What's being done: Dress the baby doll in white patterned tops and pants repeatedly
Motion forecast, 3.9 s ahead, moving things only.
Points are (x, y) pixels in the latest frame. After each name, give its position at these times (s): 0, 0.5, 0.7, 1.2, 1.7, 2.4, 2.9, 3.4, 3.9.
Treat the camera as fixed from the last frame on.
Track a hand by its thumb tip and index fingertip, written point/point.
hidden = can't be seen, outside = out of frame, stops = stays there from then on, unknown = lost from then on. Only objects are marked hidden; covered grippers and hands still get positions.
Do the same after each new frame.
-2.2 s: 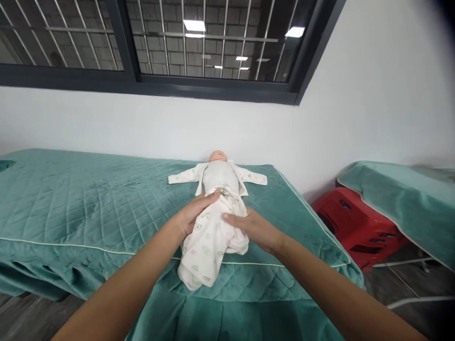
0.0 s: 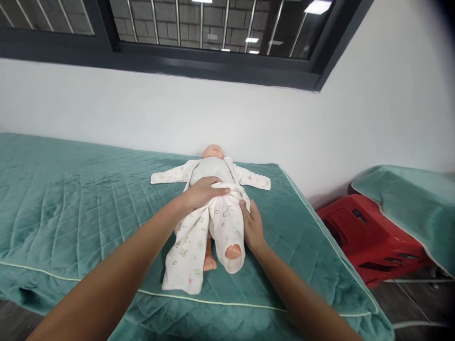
white patterned baby pants: (210, 227) (208, 225) (206, 227) (201, 225) (203, 227) (206, 225) (209, 228) (221, 254) (211, 255)
left hand: (233, 189)/(228, 189) (213, 189)/(212, 185) (200, 192)/(203, 186) (200, 191)/(202, 189) (207, 200)/(210, 193) (206, 207)/(209, 197) (206, 203)/(210, 203) (208, 253)/(208, 238) (192, 270)/(190, 264)
right hand: (242, 200)/(239, 204) (234, 197)/(235, 196) (234, 202)/(233, 196) (198, 197)/(207, 198) (214, 183)/(218, 188) (209, 188)/(203, 188) (204, 208)/(199, 204) (215, 222)/(206, 223) (211, 234)/(209, 231)

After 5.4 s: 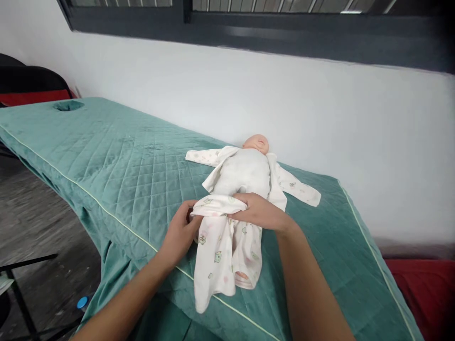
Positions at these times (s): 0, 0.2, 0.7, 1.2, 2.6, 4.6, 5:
white patterned baby pants: (224, 242) (224, 240) (226, 242) (231, 235) (232, 230) stops
left hand: (205, 212)/(203, 207) (197, 241)/(194, 237) (209, 230)/(217, 225) (205, 198)/(204, 205) (212, 224)/(210, 224) (201, 199)/(200, 204) (199, 183)/(194, 182)
right hand: (228, 214)/(224, 210) (228, 214)/(223, 209) (228, 216)/(221, 205) (235, 206)/(232, 204) (233, 203)/(231, 197) unknown

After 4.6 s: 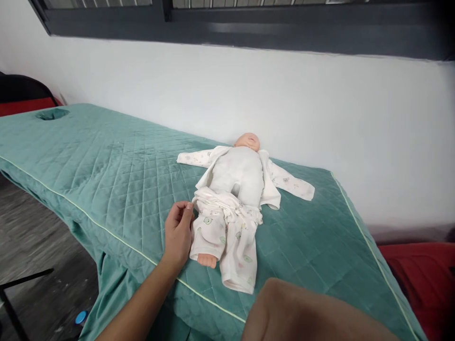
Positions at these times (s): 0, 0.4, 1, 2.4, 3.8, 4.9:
white patterned baby pants: (227, 232) (228, 232) (228, 232) (226, 233) (224, 232) (225, 223)
white patterned baby top: (211, 159) (211, 159) (214, 156) (208, 150) stops
left hand: (192, 203)/(192, 208) (190, 186)/(185, 185) (215, 164)/(213, 160) (210, 173)/(211, 174) (212, 188)/(209, 192) (215, 174)/(211, 179)

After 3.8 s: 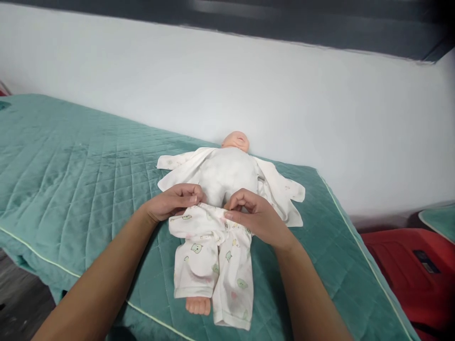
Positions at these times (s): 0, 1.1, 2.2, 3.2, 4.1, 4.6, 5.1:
white patterned baby pants: (215, 256) (216, 246) (216, 239) stops
left hand: (198, 202)/(195, 205) (201, 183)/(196, 188) (197, 197)/(198, 198) (217, 180)/(219, 180) (209, 163)/(201, 170) (202, 177)/(203, 174) (200, 187)/(200, 184)
right hand: (223, 213)/(227, 210) (244, 196)/(241, 192) (244, 193)/(248, 189) (239, 195)/(244, 189) (263, 182)/(266, 186) (255, 189)/(255, 187) (250, 198)/(253, 194)

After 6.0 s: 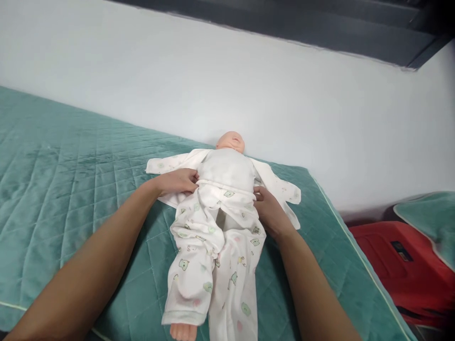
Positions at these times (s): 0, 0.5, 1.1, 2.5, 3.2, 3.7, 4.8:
white patterned baby pants: (216, 246) (220, 241) (221, 246) (219, 251) (222, 239) (219, 242) (222, 240)
right hand: (243, 202)/(249, 193) (247, 198)/(254, 192) (247, 202)/(250, 196) (242, 201)/(250, 198) (256, 174)/(259, 181) (252, 198)/(253, 194) (245, 191)/(242, 180)

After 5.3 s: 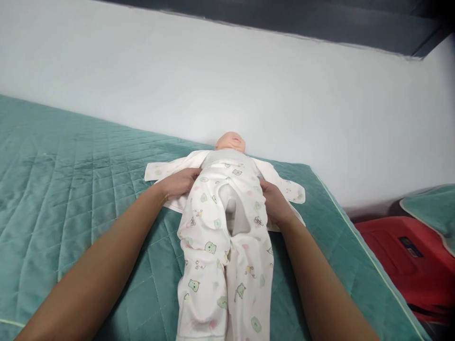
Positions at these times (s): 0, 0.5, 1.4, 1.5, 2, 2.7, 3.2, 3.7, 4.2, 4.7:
white patterned baby pants: (226, 242) (226, 242) (224, 239) (224, 239) (222, 241) (222, 233) (222, 232) (221, 236) (220, 240) (213, 249)
right hand: (250, 193)/(243, 186) (250, 192)/(245, 187) (256, 181)/(254, 178) (256, 176)/(256, 174) (240, 174)/(246, 174) (245, 160)/(248, 166) (246, 163)/(247, 171) (256, 187)/(251, 174) (225, 340)/(215, 325) outside

